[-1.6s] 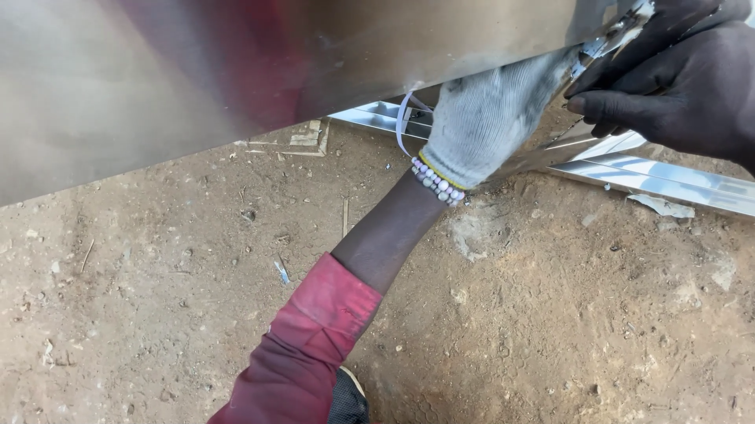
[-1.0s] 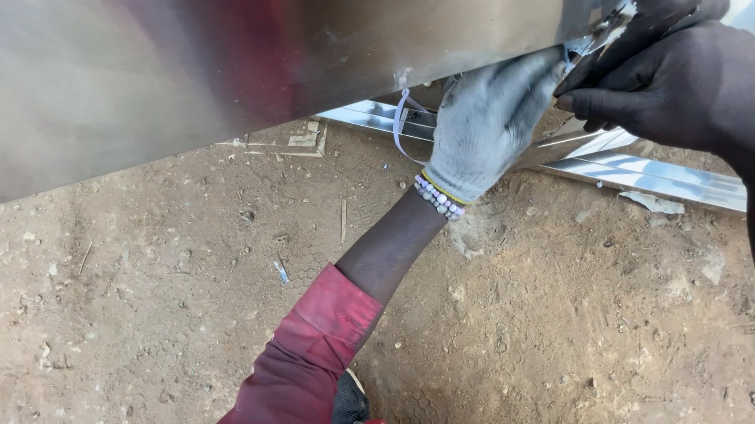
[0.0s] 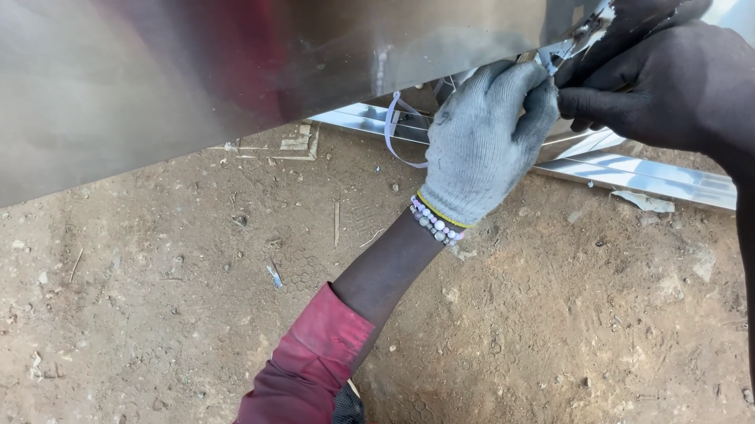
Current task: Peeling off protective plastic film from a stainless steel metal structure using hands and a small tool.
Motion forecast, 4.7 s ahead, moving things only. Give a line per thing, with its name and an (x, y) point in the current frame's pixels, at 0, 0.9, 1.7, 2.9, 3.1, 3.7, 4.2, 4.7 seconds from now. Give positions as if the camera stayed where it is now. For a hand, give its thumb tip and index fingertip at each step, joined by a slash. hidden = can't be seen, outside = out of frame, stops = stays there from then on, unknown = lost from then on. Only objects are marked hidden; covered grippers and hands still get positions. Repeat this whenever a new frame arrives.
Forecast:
left hand: (544, 84)/(541, 86) (533, 91)/(535, 63) (518, 80)/(534, 39) (527, 68)/(535, 45) (533, 86)/(537, 53) (495, 56)/(538, 22) (498, 71)/(498, 66) (549, 94)/(531, 56)
right hand: (559, 91)/(583, 112) (553, 93)/(579, 111) (548, 94)/(566, 102) (549, 88)/(572, 93) (547, 88)/(570, 97) (547, 94)/(573, 104) (541, 91)/(568, 101) (546, 89)/(577, 109)

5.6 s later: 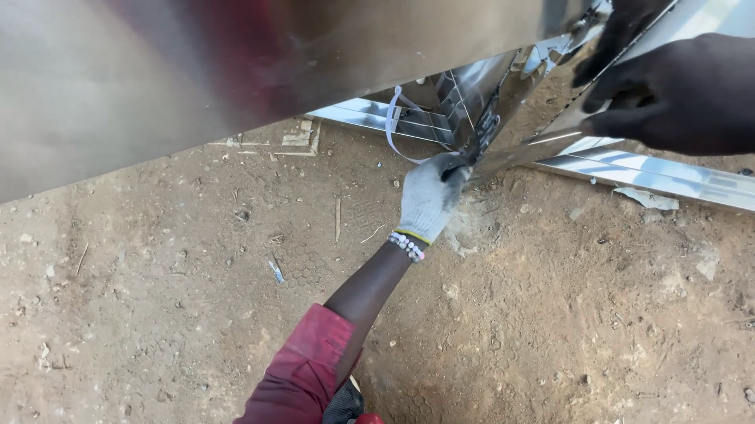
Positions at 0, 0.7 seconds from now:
right hand: (577, 119)/(587, 102) (637, 50)/(636, 48)

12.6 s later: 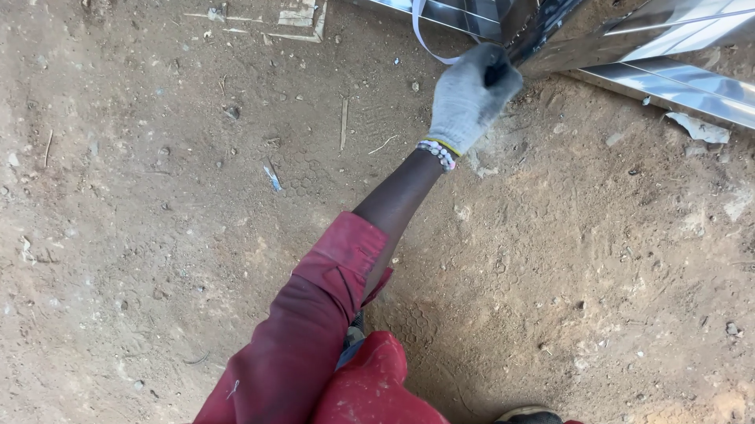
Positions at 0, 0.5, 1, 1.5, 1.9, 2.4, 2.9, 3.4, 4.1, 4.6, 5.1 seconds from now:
black and white protective film strip: hidden (474, 95) (474, 95) (474, 95) (473, 85) (470, 83) (476, 83) (473, 84) (472, 87) (463, 102) (441, 112)
left hand: (506, 73)/(508, 72) (465, 79)/(464, 80) (445, 53)/(443, 43) (459, 85)/(450, 89) (450, 39)/(459, 41) (460, 33)/(467, 17) (479, 37)/(497, 40) (455, 50)/(470, 59) (462, 82)/(456, 86) (476, 89)/(460, 88) (471, 83)/(459, 89)

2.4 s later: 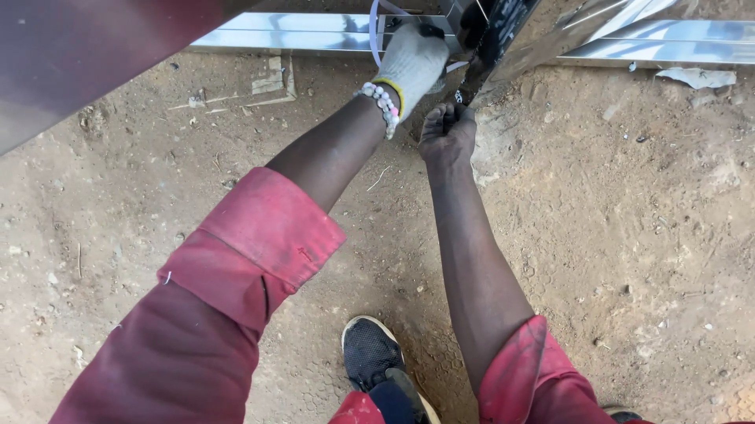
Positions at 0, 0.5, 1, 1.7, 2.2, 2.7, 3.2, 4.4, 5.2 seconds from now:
black and white protective film strip: (458, 99) (463, 101) (461, 99) (461, 104) (455, 120) (436, 137) (422, 173) (425, 191) (434, 200)
left hand: (435, 60)/(437, 41) (454, 60)/(473, 57) (434, 76)/(451, 81) (449, 101)/(444, 105) (465, 103)/(449, 106) (458, 98)/(448, 106) (460, 106)/(454, 108) stops
right hand: (457, 103)/(455, 104) (461, 109)/(451, 109) (460, 102)/(456, 103) (455, 107)/(452, 111) (453, 113)/(446, 125) (446, 122)/(442, 128) (430, 148)/(429, 154) (430, 168)/(429, 169) (440, 171)/(434, 167)

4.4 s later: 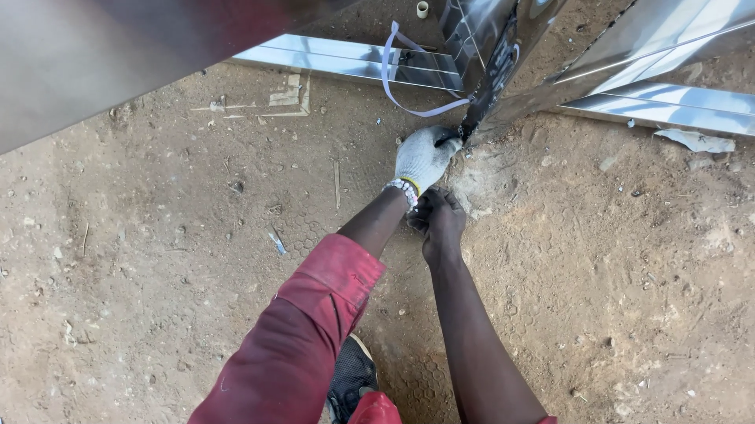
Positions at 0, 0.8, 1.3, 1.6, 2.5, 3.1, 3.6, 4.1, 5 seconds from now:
black and white protective film strip: (418, 217) (429, 225) (421, 224) (427, 227) (424, 226) (422, 225) (430, 226) (423, 226) (424, 226)

